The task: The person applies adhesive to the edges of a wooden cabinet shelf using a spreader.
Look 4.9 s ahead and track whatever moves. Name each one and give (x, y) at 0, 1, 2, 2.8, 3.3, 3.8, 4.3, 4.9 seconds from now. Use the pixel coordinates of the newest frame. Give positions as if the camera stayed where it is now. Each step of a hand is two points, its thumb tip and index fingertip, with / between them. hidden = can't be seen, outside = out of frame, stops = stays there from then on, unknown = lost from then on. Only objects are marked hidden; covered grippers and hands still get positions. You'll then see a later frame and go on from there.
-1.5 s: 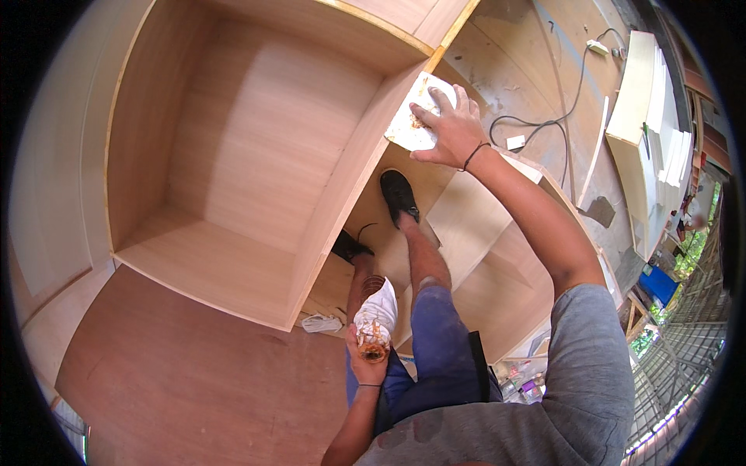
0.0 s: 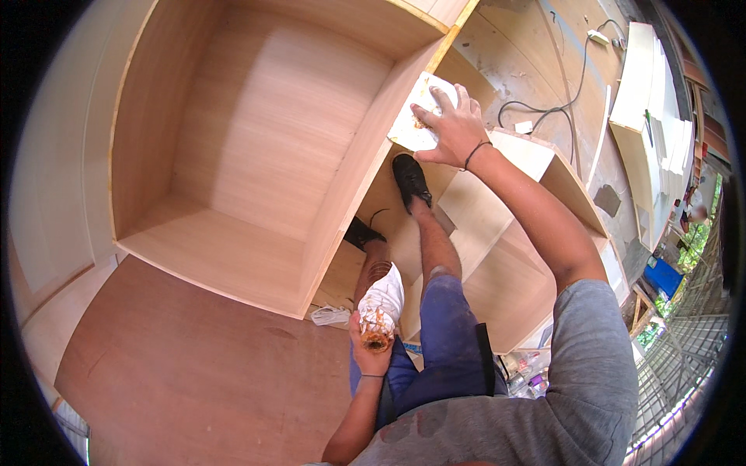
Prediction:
white plastic glue spreader: (421, 112) (400, 146) (421, 150) (410, 166) (406, 164) (400, 192) (394, 199) (405, 192)
glue bottle wrapped in white rag: (379, 308) (378, 313) (379, 315) (360, 322) (359, 322) (357, 325) (356, 324) (351, 327)
left hand: (395, 334)/(356, 313) (396, 336)/(358, 318) (398, 333)/(358, 321) (373, 340)/(344, 323) (371, 341)/(343, 324) (368, 342)/(341, 326) (365, 343)/(339, 328) (361, 346)/(335, 328)
right hand: (421, 156)/(414, 108) (397, 186)/(389, 144) (414, 188)/(405, 145) (407, 203)/(400, 162) (405, 204)/(397, 160) (396, 228)/(390, 188) (392, 236)/(384, 195) (405, 232)/(397, 191)

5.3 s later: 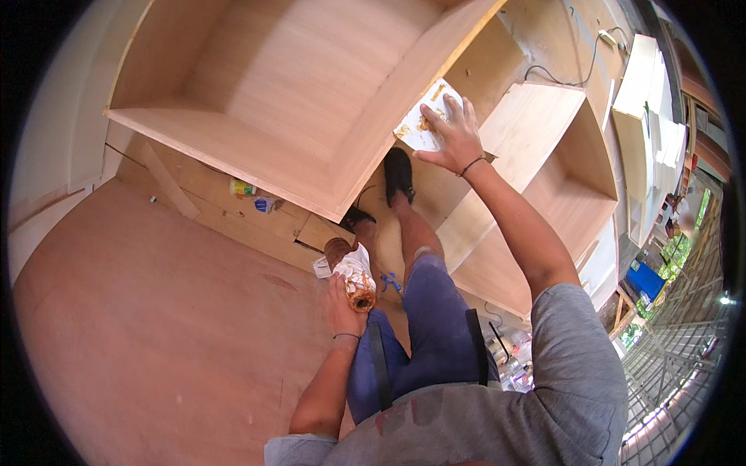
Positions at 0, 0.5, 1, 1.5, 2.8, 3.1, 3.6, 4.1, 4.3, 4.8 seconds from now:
white plastic glue spreader: (429, 118) (417, 113) (425, 116) (404, 136) (423, 156) (389, 163) (393, 156) (384, 183) stops
right hand: (415, 154)/(419, 105) (411, 155)/(409, 109) (420, 157)/(419, 115) (394, 173)/(392, 130) (412, 191)/(412, 149) (380, 199)/(380, 155) (387, 193)/(384, 151) (378, 218)/(375, 175) stops

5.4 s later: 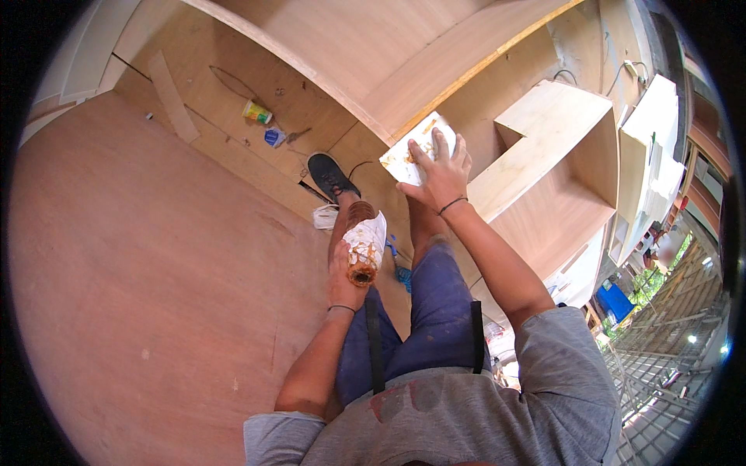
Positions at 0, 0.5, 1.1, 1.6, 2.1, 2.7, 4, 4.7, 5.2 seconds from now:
white plastic glue spreader: (418, 150) (417, 158) (416, 150) (457, 209) (517, 308) (567, 366) (575, 373) (596, 444) (602, 437)
glue bottle wrapped in white rag: (365, 243) (364, 246) (363, 243) (337, 236) (287, 247) hidden hidden hidden hidden
left hand: (371, 276)/(346, 243) (367, 274)/(344, 242) (369, 277)/(343, 244) (329, 251)/(316, 227) (259, 267)/(211, 218) unknown
right hand: (401, 186)/(409, 142) (402, 194)/(409, 149) (399, 186)/(408, 142) (430, 241)/(458, 191) (534, 312)/(508, 284) (570, 376)/(580, 347) (562, 398)/(589, 359) (590, 440)/(624, 415) (611, 422)/(623, 420)

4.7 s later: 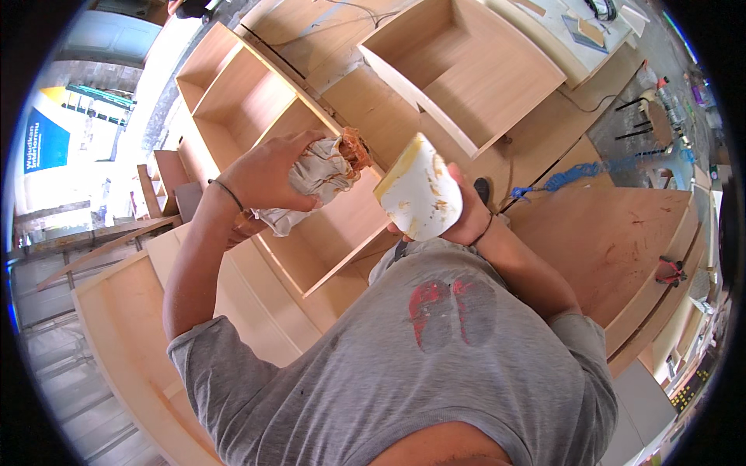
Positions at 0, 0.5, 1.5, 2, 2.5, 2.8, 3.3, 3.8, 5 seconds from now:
white plastic glue spreader: (418, 189) (402, 197) (410, 190) (451, 161) (462, 158) (468, 159) (595, 107) (524, 145) (488, 163)
glue bottle wrapped in white rag: (301, 184) (305, 184) (321, 176) (350, 190) (378, 185) (392, 176) (428, 180) (445, 218) (444, 226)
left hand: (311, 203)/(323, 138) (304, 210)/(322, 147) (321, 206)/(335, 135) (358, 212)/(358, 151) (386, 207)/(381, 152) (398, 200)/(392, 146) (430, 195)/(417, 160) (444, 233)/(435, 204) (440, 247)/(438, 219)
right hand: (456, 160)/(399, 173) (417, 168)/(383, 197) (424, 161)/(386, 188) (476, 149)/(427, 159) (492, 143)/(438, 153) (510, 138)/(439, 156) (650, 129)/(582, 69) (527, 153)/(521, 136) (482, 182)/(486, 158)

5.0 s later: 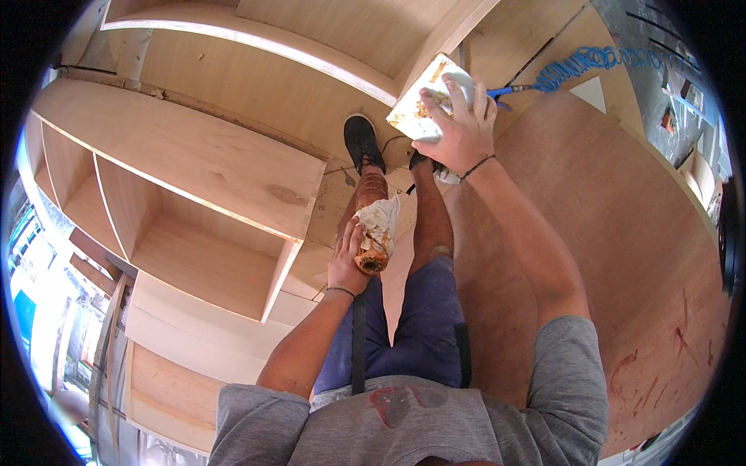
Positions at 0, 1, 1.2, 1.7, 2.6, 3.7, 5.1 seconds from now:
white plastic glue spreader: (429, 100) (434, 102) (435, 101) (467, 62) (461, 56) (491, 29) (527, 7)
glue bottle wrapped in white rag: (374, 226) (372, 224) (372, 225) (363, 219) (374, 223) (362, 191) (372, 191)
left hand: (378, 262)/(360, 222) (374, 262)/(359, 223) (374, 262)/(358, 222) (366, 251)/(336, 217) (377, 262)/(358, 223) (371, 221)/(348, 178) (378, 221)/(354, 181)
right hand: (423, 143)/(422, 95) (426, 148)/(426, 99) (427, 147)/(427, 100) (457, 107)/(457, 57) (455, 103)/(452, 53) (480, 72)/(480, 23) (514, 47)/outside

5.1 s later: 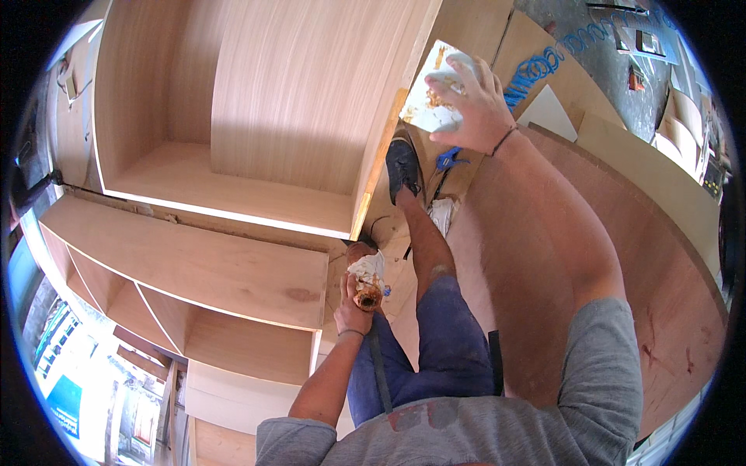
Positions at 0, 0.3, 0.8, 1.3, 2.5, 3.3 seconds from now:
white plastic glue spreader: (438, 87) (429, 74) (427, 76) (431, 80) (439, 40) (457, 4)
right hand: (438, 134)/(425, 84) (433, 117)/(416, 72) (434, 120)/(417, 75) (438, 126)/(423, 79) (448, 81)/(430, 37) (459, 44)/outside

